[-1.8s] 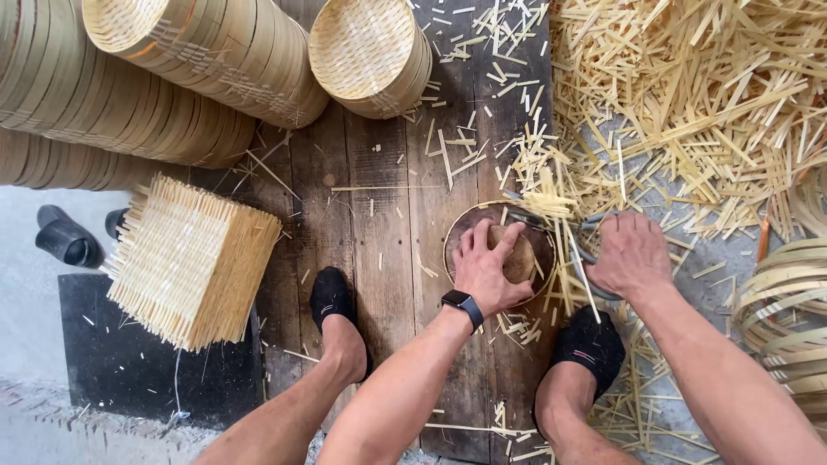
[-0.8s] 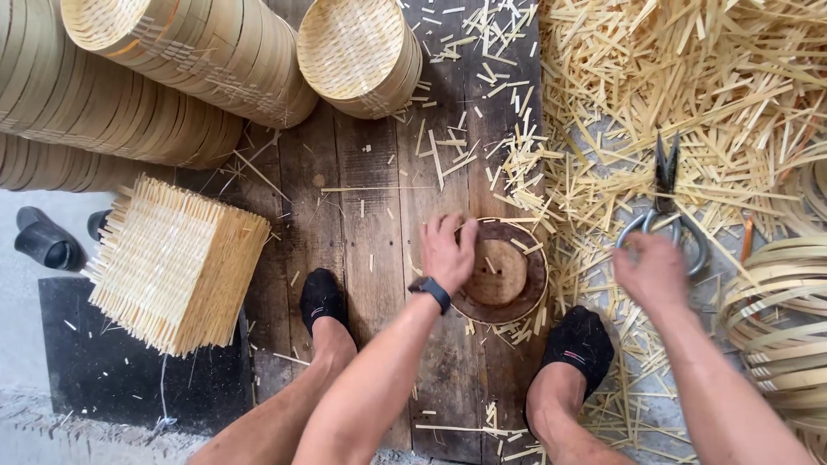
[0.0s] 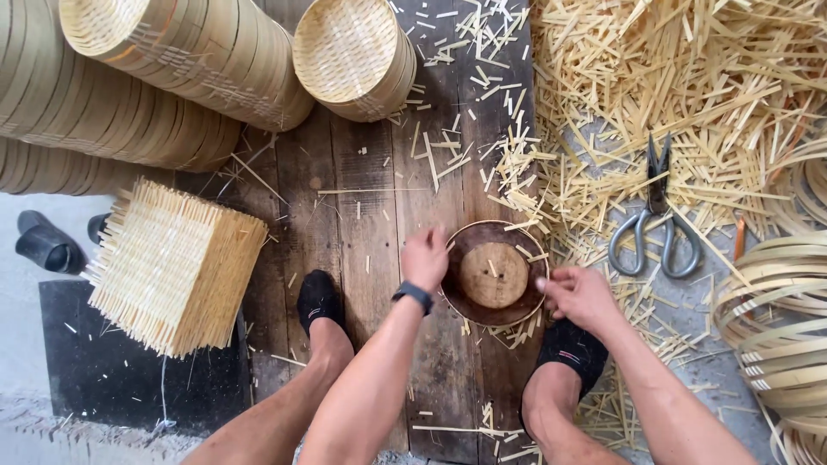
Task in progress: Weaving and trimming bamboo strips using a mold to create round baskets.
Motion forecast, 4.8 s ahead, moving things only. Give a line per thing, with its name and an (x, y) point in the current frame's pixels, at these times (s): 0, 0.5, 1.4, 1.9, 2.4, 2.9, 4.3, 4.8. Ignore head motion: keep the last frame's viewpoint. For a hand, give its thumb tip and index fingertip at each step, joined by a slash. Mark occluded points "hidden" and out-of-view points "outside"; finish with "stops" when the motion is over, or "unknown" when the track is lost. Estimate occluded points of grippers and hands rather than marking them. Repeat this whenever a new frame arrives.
round wooden mold: (494, 273) (496, 273) (515, 275) (602, 268) (601, 277) (611, 269) (483, 243) (483, 243)
round woven bamboo basket: (494, 274) (497, 276) (498, 264) (467, 254) (443, 143) (351, 35) stops
woven bamboo mat: (151, 265) (151, 265) (151, 265) (151, 265) (151, 265) (151, 265) (133, 276) (53, 258)
left hand: (444, 226)/(440, 232) (441, 266)/(446, 262) (475, 265)/(482, 254) (422, 280)/(422, 266) (412, 196)/(430, 187) (358, 102)/(370, 88) (206, 297)/(171, 276) (100, 263)/(95, 268)
right hand: (543, 280)/(553, 273) (545, 288)/(544, 284) (500, 297)/(542, 260) (630, 281)/(624, 250) (632, 287)/(633, 258) (634, 284)/(643, 255) (567, 265)/(563, 267) (572, 264)/(562, 265)

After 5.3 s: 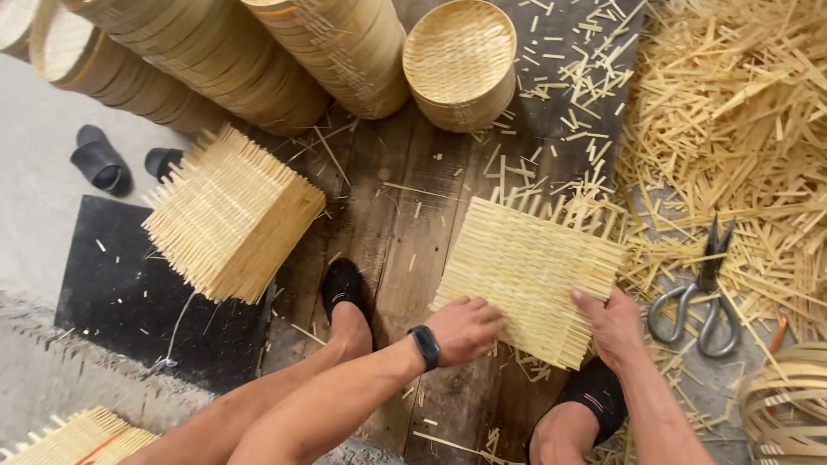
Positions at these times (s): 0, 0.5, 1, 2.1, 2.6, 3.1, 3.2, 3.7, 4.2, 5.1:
thin bamboo hoop: hidden hidden hidden hidden (632, 395) (572, 228) (578, 236) (549, 261) (534, 277) (536, 274)
left hand: (492, 341)/(502, 325) (466, 266)/(461, 258) (457, 248)/(436, 229) (477, 227)/(464, 206) (597, 218)/(580, 297) (488, 204)/(514, 217) (486, 202)/(510, 215) (482, 207)/(484, 225) (481, 262)/(478, 250) (483, 262)/(477, 253)
right hand: (576, 293)/(576, 282) (567, 284)/(574, 278) outside unknown

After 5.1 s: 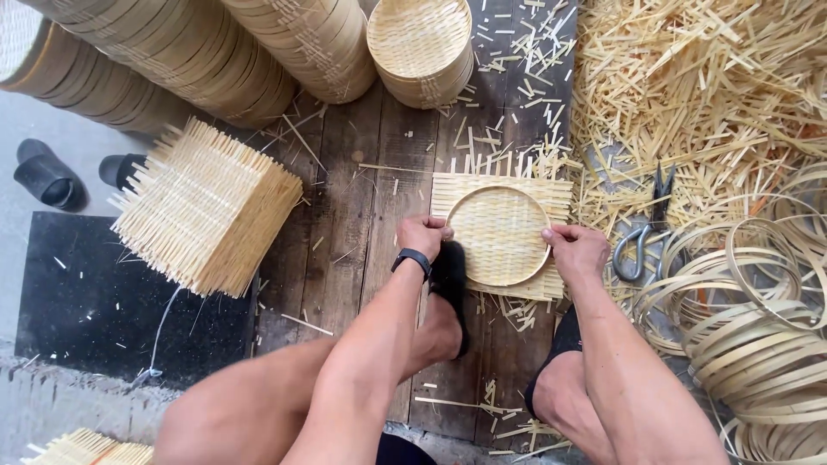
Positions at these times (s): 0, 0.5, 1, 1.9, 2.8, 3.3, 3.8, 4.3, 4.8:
large metal scissors: (656, 225) (656, 225) (656, 225) (656, 225) (656, 225) (662, 238) (598, 225) (585, 213) (577, 212)
round wooden mold: hidden hidden hidden hidden (478, 228) (496, 223) (506, 235) stops
thin bamboo hoop: (498, 236) (495, 238) (494, 240) (489, 246) (478, 232) (496, 225) (506, 238) stops
left hand: (449, 232)/(442, 224) (445, 231)/(440, 225) (490, 199)/(495, 195) (484, 192)/(479, 200) (473, 251)/(459, 220) (513, 242)/(483, 190) (527, 269)/(507, 205) (513, 265)/(517, 207) (504, 267)/(524, 214)
right hand: (544, 234)/(553, 230) (546, 232)/(554, 231) (464, 278)/(463, 238) (515, 199)/(511, 203) (658, 269)/(663, 257) (623, 281)/(632, 281) (574, 270)/(607, 256) (572, 249)/(602, 239) (575, 249)/(597, 239)

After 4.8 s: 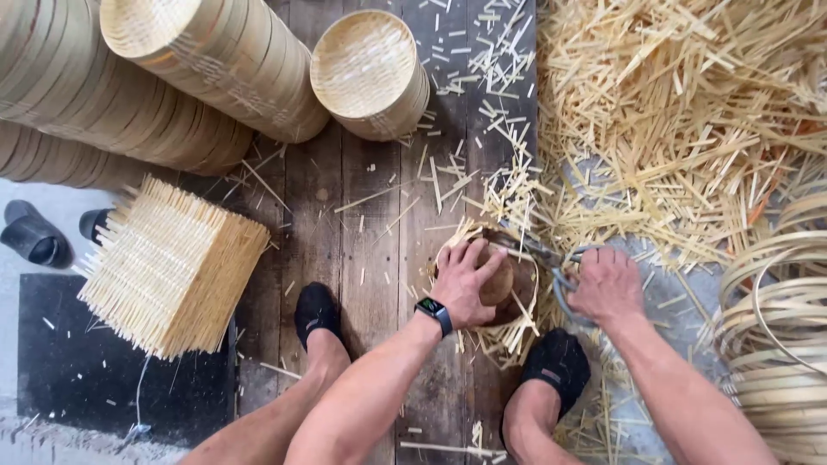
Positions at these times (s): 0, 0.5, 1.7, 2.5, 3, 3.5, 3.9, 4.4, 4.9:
large metal scissors: (550, 261) (549, 260) (566, 269) (564, 264) (553, 256) (556, 260) (566, 252) (619, 239) (631, 250)
left hand: (487, 308)/(504, 250) (482, 319)/(518, 268) (511, 300)/(496, 246) (508, 304)/(487, 241) (507, 302)/(490, 243) (500, 305)/(491, 242) (501, 309)/(497, 243) (491, 267)/(479, 225) (508, 233)/(498, 230)
right hand: (572, 276)/(597, 263) (570, 276)/(593, 268) (582, 288)/(608, 278) (577, 285)/(600, 268) (564, 281)/(601, 272) (565, 283)/(601, 261) (584, 280)/(611, 264) (614, 275)/(649, 273) (541, 275)/(543, 275)

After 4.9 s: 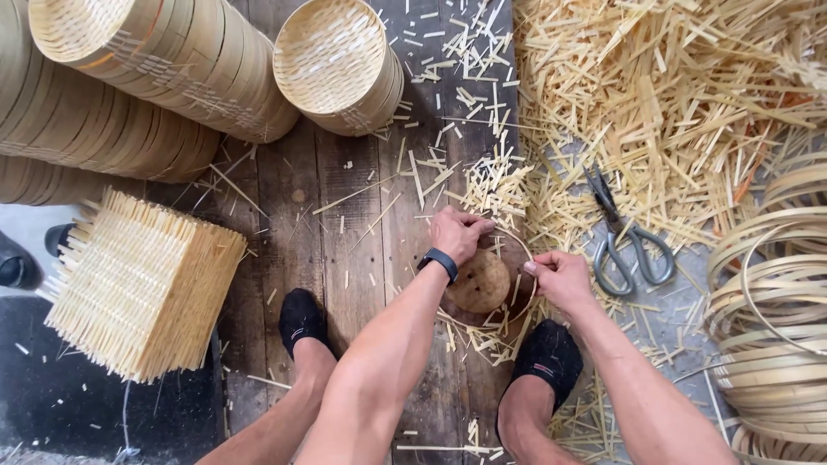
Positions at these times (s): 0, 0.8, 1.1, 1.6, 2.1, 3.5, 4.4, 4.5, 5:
round wooden mold: (482, 278) (480, 279) (483, 271) (507, 274) (568, 279) (624, 276) (462, 266) (454, 268) (454, 267)
woven bamboo mat: (482, 278) (482, 282) (483, 275) (489, 267) (446, 272) (324, 35) (325, 43) stops
thin bamboo hoop: (482, 278) (482, 282) (483, 275) (489, 267) (446, 272) (324, 35) (325, 43) stops
left hand: (492, 222)/(482, 219) (432, 267)/(427, 269) (457, 302)/(460, 299) (463, 294)/(462, 268) (402, 239)/(407, 263) (334, 101)/(344, 83) (409, 255)/(409, 238) (370, 262)/(365, 241) (167, 303)/(152, 297)
right hand: (528, 262)/(530, 261) (531, 293)/(529, 295) (521, 300)/(522, 303) (493, 297)/(526, 268) (569, 292)/(583, 267) (593, 293)/(655, 260) (505, 275)/(519, 265) (495, 279)/(506, 269) (537, 289)/(531, 291)

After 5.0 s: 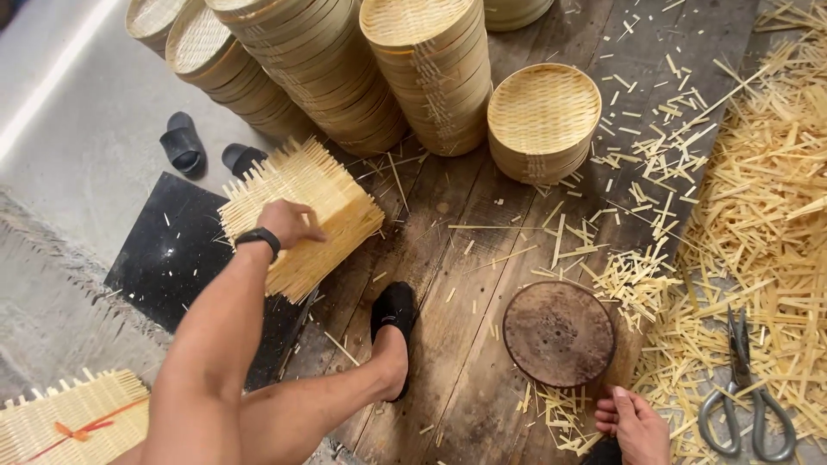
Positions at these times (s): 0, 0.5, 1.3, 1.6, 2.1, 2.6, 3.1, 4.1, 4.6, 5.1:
woven bamboo mat: (292, 207) (448, 212) (558, 328) (559, 327) (579, 335) stops
thin bamboo hoop: hidden hidden hidden outside (811, 389) (662, 316) (649, 419) (611, 319) (588, 345) (572, 320)
left hand: (324, 240)/(311, 230) (455, 260)/(454, 262) (508, 308)/(500, 298) (510, 296)/(481, 270) (636, 350)/(639, 338) (711, 416)/(713, 390) (621, 327)/(618, 333) (531, 259)/(540, 282) (539, 261)/(522, 285) (520, 280)/(521, 277)
right hand: (621, 391)/(610, 391) (640, 377)/(616, 372) (604, 352)/(610, 347) (782, 431)/outside outside (724, 384)/(708, 376) (656, 354)/(663, 331) (729, 323)/(685, 323) (691, 324)/(677, 360) (633, 341)/(641, 337)

